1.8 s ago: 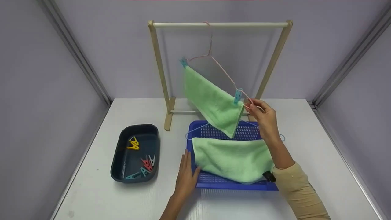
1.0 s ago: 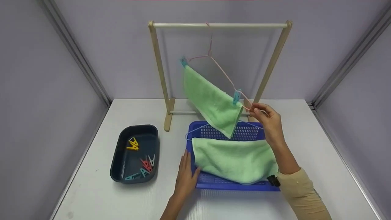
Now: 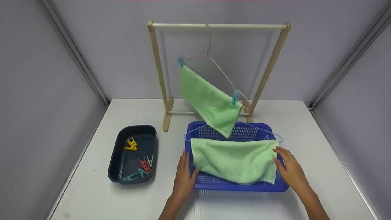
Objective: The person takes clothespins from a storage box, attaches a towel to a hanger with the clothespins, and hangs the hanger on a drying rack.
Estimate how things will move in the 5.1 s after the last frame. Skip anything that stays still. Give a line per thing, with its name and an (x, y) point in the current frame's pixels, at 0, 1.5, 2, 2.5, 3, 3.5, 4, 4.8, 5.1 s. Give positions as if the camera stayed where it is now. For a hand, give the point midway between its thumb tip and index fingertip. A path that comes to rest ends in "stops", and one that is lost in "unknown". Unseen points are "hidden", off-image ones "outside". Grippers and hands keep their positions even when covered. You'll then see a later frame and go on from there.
left hand: (192, 160) (147, 146) (139, 155) (143, 161) (143, 162) (144, 161) (139, 161) (136, 159) (139, 157)

